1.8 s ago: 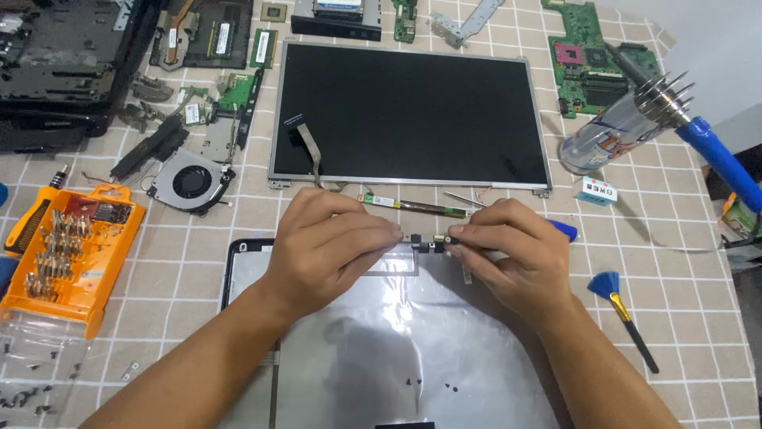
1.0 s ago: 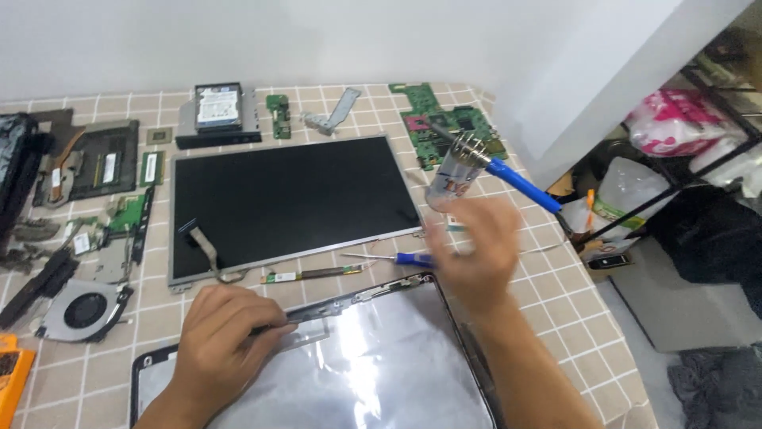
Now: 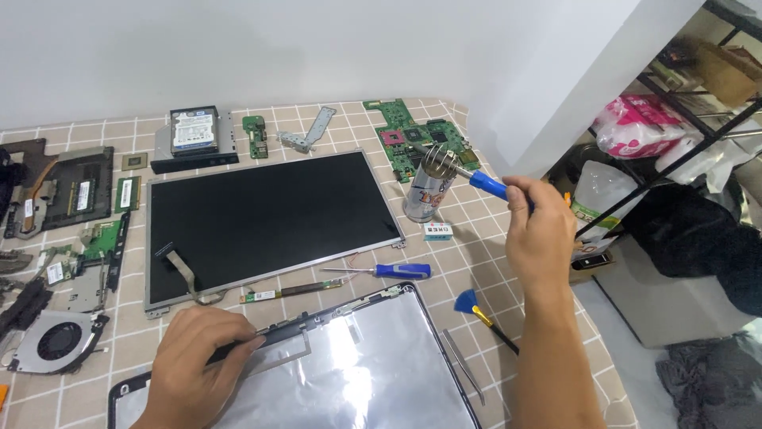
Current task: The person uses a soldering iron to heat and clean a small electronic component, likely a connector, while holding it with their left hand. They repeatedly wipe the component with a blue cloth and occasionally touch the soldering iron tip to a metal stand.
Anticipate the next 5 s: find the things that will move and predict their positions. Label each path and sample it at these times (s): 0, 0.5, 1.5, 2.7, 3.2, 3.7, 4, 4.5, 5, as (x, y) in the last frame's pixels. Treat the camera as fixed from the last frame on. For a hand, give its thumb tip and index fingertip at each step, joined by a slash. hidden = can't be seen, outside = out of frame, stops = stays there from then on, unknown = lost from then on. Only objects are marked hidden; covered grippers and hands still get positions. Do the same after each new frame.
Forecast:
blue-handled soldering iron: (479, 180) (497, 177) (551, 181) (553, 186) (631, 142) (501, 194) (421, 244) (365, 265) (331, 305)
small narrow webcam circuit board: (275, 325) (271, 321) (260, 316) (264, 318) (257, 318) (216, 311) (220, 311) (228, 307) (286, 332)
left hand: (260, 341)/(255, 334) (259, 343)/(260, 331) (246, 332)/(244, 315) (248, 332)/(250, 315) (240, 331)/(226, 298) (204, 312)/(185, 303) (226, 318)/(204, 305) (220, 315)/(214, 291) (274, 345)/(274, 328)
right hand: (514, 189)/(505, 182) (535, 186)/(542, 173) (609, 190)/(615, 180) (607, 185)/(618, 196) (644, 184)/(628, 188) (489, 211)/(496, 191) (413, 264)/(406, 247) (367, 282)/(377, 275) (315, 331)/(310, 316)

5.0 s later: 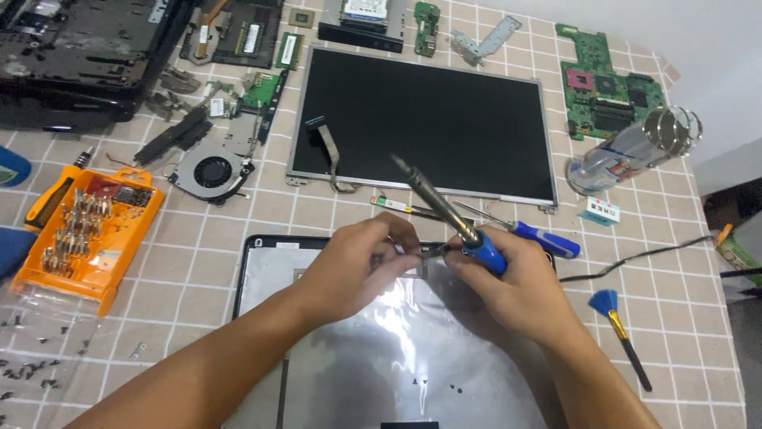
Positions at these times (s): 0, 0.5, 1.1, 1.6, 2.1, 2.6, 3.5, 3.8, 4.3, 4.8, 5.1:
blue-handled soldering iron: (474, 242) (485, 227) (469, 228) stops
small narrow webcam circuit board: (425, 250) (427, 234) (356, 169) (364, 175) (364, 177) (366, 178) stops
left hand: (416, 259)/(418, 241) (410, 251)/(425, 241) (353, 187)/(359, 194) (361, 196)/(368, 196) (360, 196)/(370, 199) stops
right hand: (453, 261)/(450, 244) (459, 238)/(451, 220) (469, 246)/(477, 225) stops

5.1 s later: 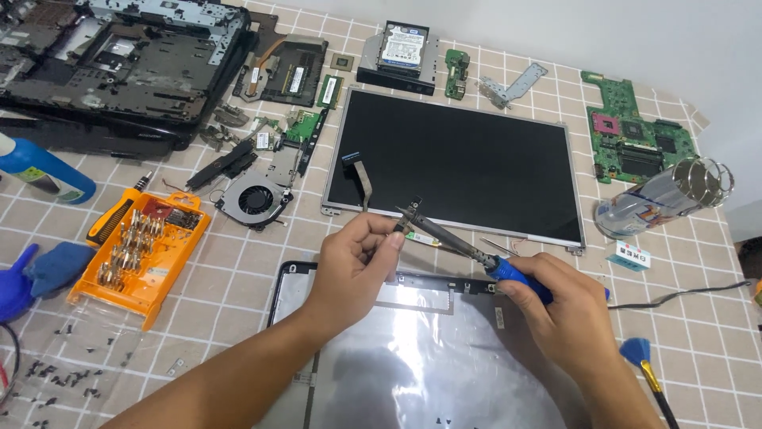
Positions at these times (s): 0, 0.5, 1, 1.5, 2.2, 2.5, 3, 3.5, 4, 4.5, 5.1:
blue-handled soldering iron: (499, 267) (502, 268) (503, 268) (508, 270) (711, 232) outside (541, 248) (526, 251) (529, 260) (534, 257) (539, 263)
small narrow webcam circuit board: (406, 217) (405, 217) (404, 215) (404, 213) (402, 218) (416, 238) (446, 273) (448, 283) (446, 287) stops
left hand: (398, 238)/(407, 239) (397, 238)/(406, 237) (396, 237)/(404, 238) (395, 236)/(404, 239) (395, 239)/(398, 242) (408, 256)/(411, 261) (428, 291)/(438, 287) (432, 300)/(441, 297) (434, 308)/(440, 304) (431, 308)/(440, 301) (430, 303)/(436, 298)
right hand: (501, 284)/(505, 266) (506, 283)/(506, 265) (505, 283)/(507, 266) (513, 284)/(512, 267) (684, 238)/(695, 244) (745, 250)/(743, 263) (471, 292)/(499, 268) (454, 294)/(489, 269) (456, 291)/(493, 272) (452, 294)/(498, 276) (449, 299)/(494, 281)

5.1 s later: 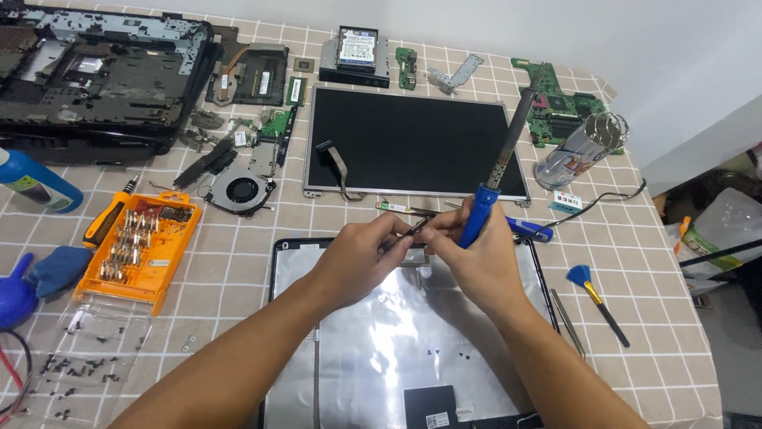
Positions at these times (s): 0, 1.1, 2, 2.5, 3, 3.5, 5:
blue-handled soldering iron: (487, 194) (497, 182) (460, 215) (458, 216) (461, 214) (459, 217) (457, 226)
small narrow webcam circuit board: (416, 229) (389, 194) (380, 188) (381, 186) (380, 187) (385, 193) (402, 205)
left hand: (408, 243)/(412, 240) (381, 208)/(392, 204) (376, 199)/(384, 199) (376, 199)/(384, 199) (378, 198)/(381, 203) (383, 204)/(384, 210) (396, 223)/(399, 220)
right hand: (423, 236)/(455, 216) (501, 192)/(496, 186) (467, 230)/(478, 216) (460, 233)/(477, 213) (476, 221)/(478, 214) (474, 223)/(473, 218) (455, 237)/(472, 221)

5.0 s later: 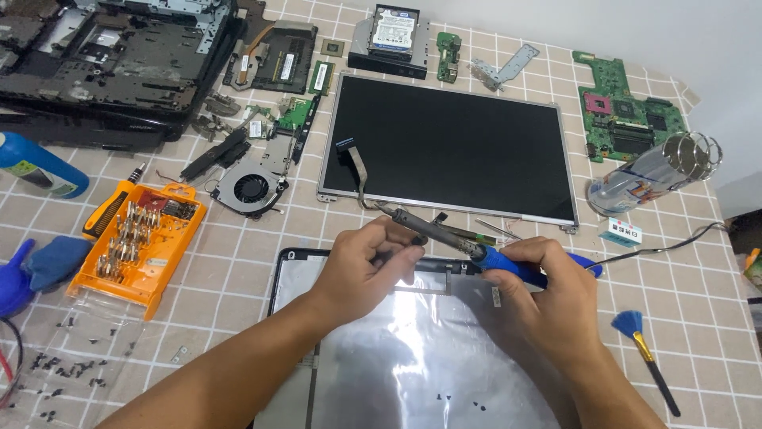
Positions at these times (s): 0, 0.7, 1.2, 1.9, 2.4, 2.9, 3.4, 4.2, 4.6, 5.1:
left hand: (417, 253)/(421, 248) (407, 241)/(411, 241) (408, 242)/(414, 241) (411, 246)/(416, 247) (408, 242)/(413, 239) (414, 249)/(416, 258) (411, 243)/(413, 255) (414, 250)/(415, 261) (415, 247)/(417, 261) (413, 245)/(419, 242)
right hand: (486, 272)/(507, 253) (503, 260)/(503, 249) (503, 261)/(506, 251) (505, 258)/(506, 251) (505, 258)/(505, 252) (504, 259)/(503, 252) (509, 257)/(505, 251) (502, 260)/(501, 253) stops

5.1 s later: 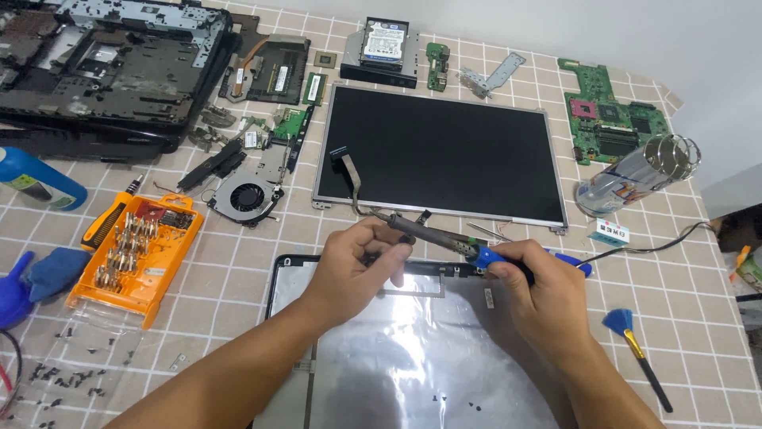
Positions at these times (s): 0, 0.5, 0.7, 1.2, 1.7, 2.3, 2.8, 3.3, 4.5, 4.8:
blue-handled soldering iron: (483, 256) (487, 256) (530, 247) (544, 232) (534, 222) (512, 236) (526, 238) (552, 242) (550, 266) (533, 271)
small narrow webcam circuit board: (414, 229) (418, 231) (415, 229) (390, 211) (293, 148) (42, 281) (244, 235) (448, 189) (479, 282) (490, 276)
blue cloth: (55, 273) (55, 273) (55, 273) (55, 273) (55, 273) (59, 267) (152, 207) (451, 221) (495, 267) (495, 273)
left hand: (405, 248)/(412, 245) (407, 250)/(414, 249) (409, 250)/(414, 244) (389, 235)/(395, 222) (294, 191)/(297, 165) (33, 302)/(31, 306) (97, 227)/(80, 216) (454, 213)/(452, 217) (492, 290)/(490, 288) (494, 287)/(492, 287)
right hand: (493, 261)/(493, 255) (495, 263)/(497, 252) (552, 256)/(538, 248) (562, 245)/(543, 234) (524, 236)/(549, 224) (493, 250)/(523, 238) (514, 252)/(523, 241) (540, 245)/(571, 245) (505, 267)/(534, 273) (510, 274)/(541, 276)

